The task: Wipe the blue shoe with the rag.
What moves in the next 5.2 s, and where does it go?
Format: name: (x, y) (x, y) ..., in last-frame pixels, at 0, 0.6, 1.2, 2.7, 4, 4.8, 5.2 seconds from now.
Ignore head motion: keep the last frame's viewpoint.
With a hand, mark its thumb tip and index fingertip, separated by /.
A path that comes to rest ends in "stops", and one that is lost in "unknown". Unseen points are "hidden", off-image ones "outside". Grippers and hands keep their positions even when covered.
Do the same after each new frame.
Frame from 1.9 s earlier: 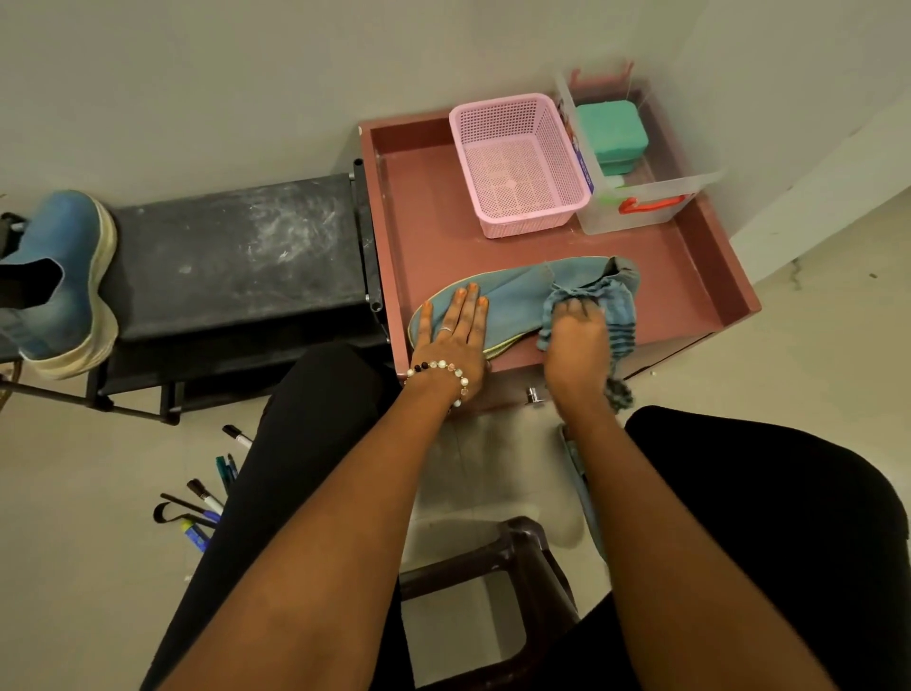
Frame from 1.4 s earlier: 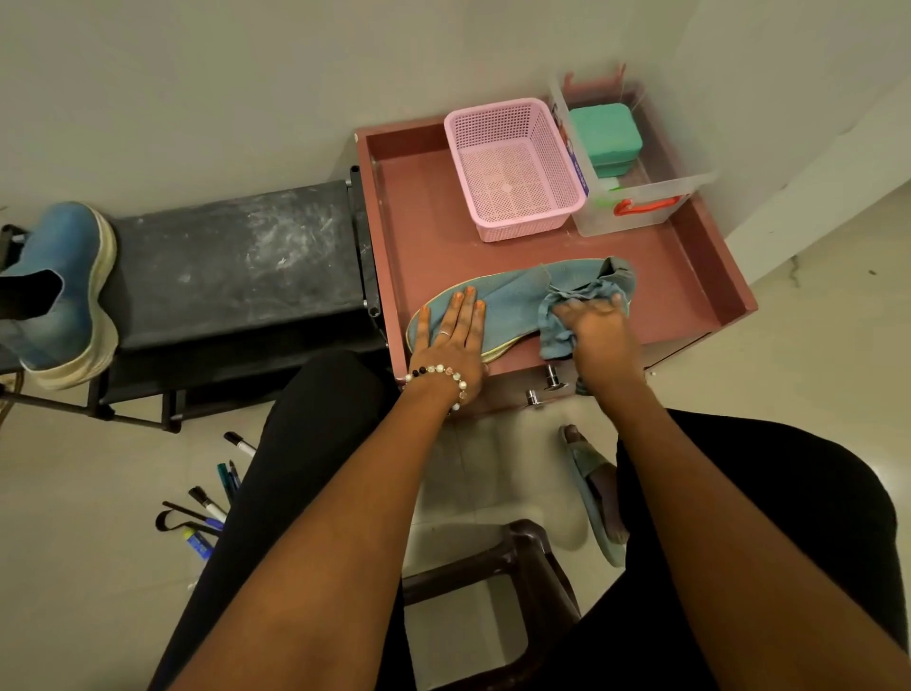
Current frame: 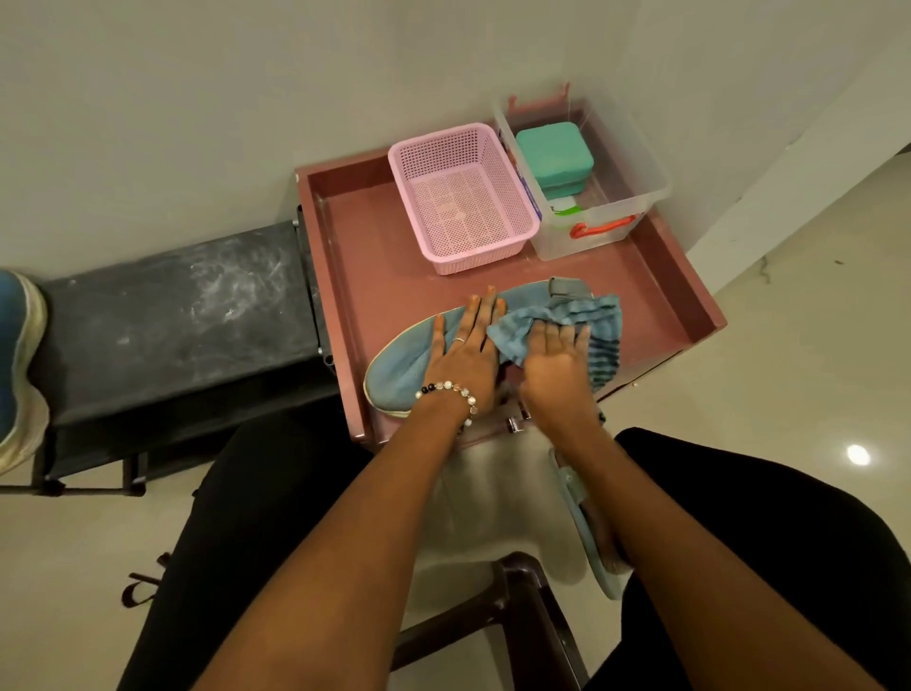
blue checked rag: (569, 328) (544, 351) (572, 330) (582, 330) (597, 318) (589, 324) (595, 333)
right hand: (522, 391)/(541, 342) (564, 355)/(530, 322) (585, 343)/(563, 322) (576, 340)/(598, 300) (561, 350)/(589, 307) (556, 352)/(539, 342) (550, 350)/(540, 345)

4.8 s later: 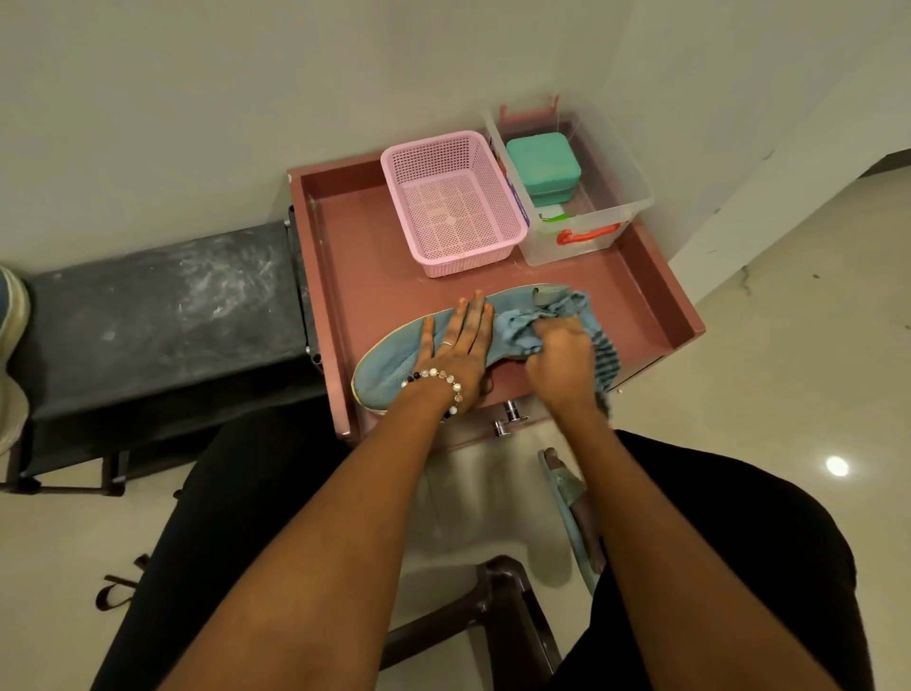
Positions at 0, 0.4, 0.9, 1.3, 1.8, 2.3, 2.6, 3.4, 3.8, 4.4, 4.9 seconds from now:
blue checked rag: (572, 328) (579, 337) (554, 335) (540, 336) (565, 335) (620, 360) (615, 333) (606, 336) (524, 375) (610, 376) (622, 315)
left hand: (484, 378)/(486, 304) (485, 375)/(484, 300) (485, 378)/(485, 305) (485, 378)/(487, 305) (484, 376)/(486, 303) (489, 384)/(487, 302) (483, 378)/(487, 303) (483, 374)/(484, 306) (466, 377)/(481, 313) (455, 381)/(448, 348) (427, 359)/(442, 334)
right hand: (540, 354)/(524, 345) (534, 353)/(525, 347) (540, 350)/(530, 349) (551, 346)/(538, 345) (569, 334)/(562, 336) (628, 346)/(622, 322) (612, 312)/(606, 294) (626, 286)/(613, 281) (532, 367)/(516, 348) (634, 359)/(630, 342) (628, 266)/(630, 266)

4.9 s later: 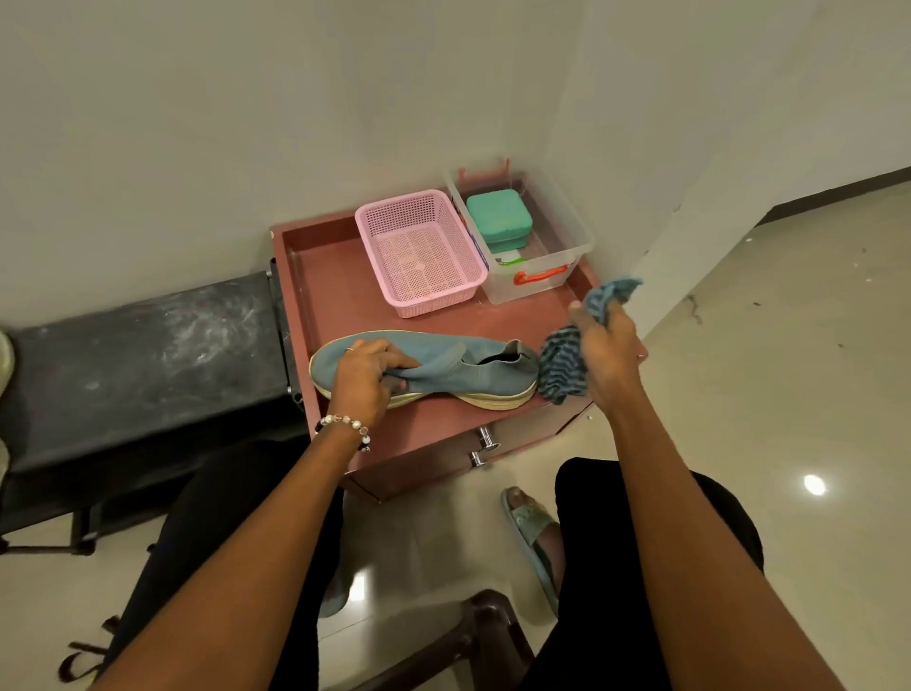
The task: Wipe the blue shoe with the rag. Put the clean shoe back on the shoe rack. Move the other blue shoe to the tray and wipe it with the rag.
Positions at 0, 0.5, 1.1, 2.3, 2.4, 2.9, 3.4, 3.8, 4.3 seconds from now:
blue slip-on shoe: (426, 366) (422, 366) (432, 387) (143, 360) (136, 359) stops
blue slip-on shoe: (6, 370) (6, 370) (6, 370) (6, 370) (6, 370) (6, 370) outside outside (448, 369)
blue checked rag: (575, 345) (552, 346) stops
left hand: (401, 392)/(414, 368) (407, 364)/(408, 352) (450, 404)/(424, 426) (70, 408)/(94, 406) (69, 398)/(86, 404) outside outside outside (368, 375)/(361, 408)
right hand: (571, 302)/(576, 302) (470, 361)/(493, 361) (475, 419)/(497, 396) (161, 384)/(163, 398) (151, 383)/(156, 395) outside outside outside/(65, 364) (447, 416)/(451, 399)

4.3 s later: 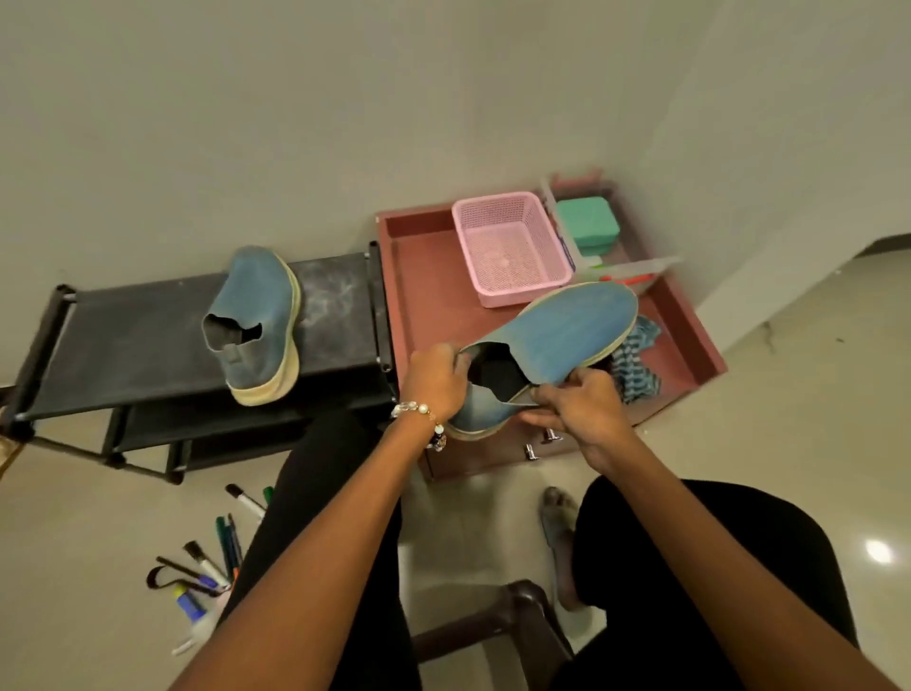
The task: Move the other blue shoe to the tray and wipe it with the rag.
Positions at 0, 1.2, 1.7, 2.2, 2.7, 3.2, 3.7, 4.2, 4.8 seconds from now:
blue slip-on shoe: (541, 350) (519, 337) (523, 334) (523, 334) (514, 343) (510, 338) stops
blue checked rag: (635, 359) (623, 359) (575, 422) (522, 409) (568, 459) (525, 388) (479, 377) (484, 390) (485, 399)
left hand: (464, 349)/(453, 377) (478, 385)/(482, 339) (543, 414)/(544, 346) (501, 369)/(502, 368) (451, 351)/(435, 331) (456, 354)/(430, 304) (435, 365)/(444, 305) (421, 373)/(443, 320) (428, 370)/(442, 318)
right hand: (531, 395)/(535, 381) (647, 349)/(648, 326) (579, 388)/(555, 366) (551, 422)/(549, 386) (556, 424)/(558, 423) (545, 353)/(561, 353) (482, 416)/(463, 350) (457, 416)/(455, 357) (430, 415)/(452, 352)

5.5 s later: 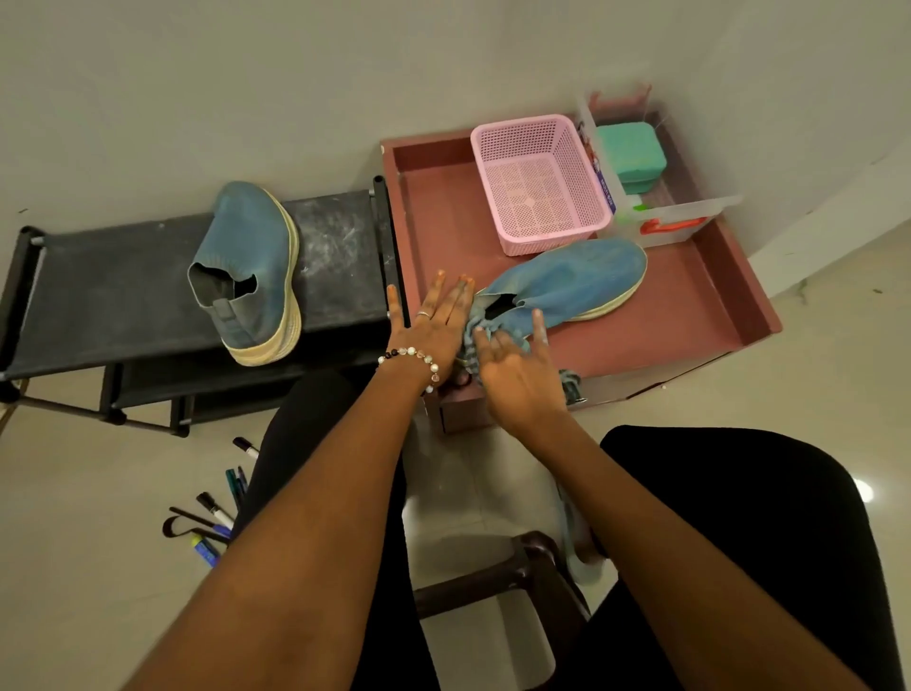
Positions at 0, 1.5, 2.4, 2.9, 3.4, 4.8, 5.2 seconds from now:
blue checked rag: (505, 349) (508, 360) (511, 361) (510, 358) (508, 354) (537, 417) (547, 294)
left hand: (444, 342)/(464, 274) (441, 338)/(463, 273) (435, 341)/(462, 275) (441, 342)/(463, 275) (451, 346)/(465, 275) (451, 366)/(463, 279) (458, 374)/(464, 278)
right hand: (483, 374)/(485, 314) (483, 378)/(480, 330) (489, 379)/(482, 337) (488, 375)/(481, 328) (491, 366)/(486, 320) (542, 391)/(510, 379) (536, 342)/(530, 290)

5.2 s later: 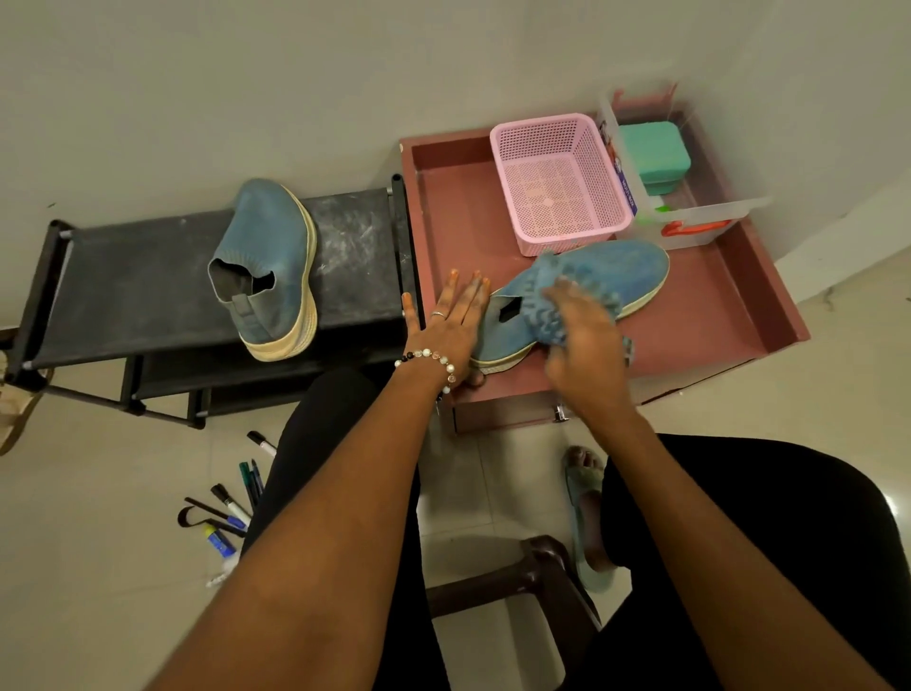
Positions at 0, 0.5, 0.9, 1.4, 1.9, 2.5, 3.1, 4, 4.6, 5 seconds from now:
blue checked rag: (565, 296) (552, 324) (566, 327) (553, 327) (549, 324) (552, 338) (539, 337) (530, 342) (555, 374) (632, 324)
left hand: (472, 375)/(480, 279) (478, 379)/(484, 280) (479, 381)/(483, 279) (480, 380)/(482, 279) (479, 376)/(482, 279) (455, 355)/(481, 276) (481, 375)/(480, 277) (475, 370)/(481, 278) (474, 362)/(485, 272) (501, 335)/(520, 278)
right hand: (553, 345)/(548, 292) (560, 342)/(544, 313) (575, 347)/(560, 313) (561, 357)/(540, 322) (553, 350)/(540, 317) (505, 360)/(505, 329) (541, 370)/(524, 336) (512, 372)/(510, 344) (553, 352)/(519, 341) (647, 302)/(650, 291)

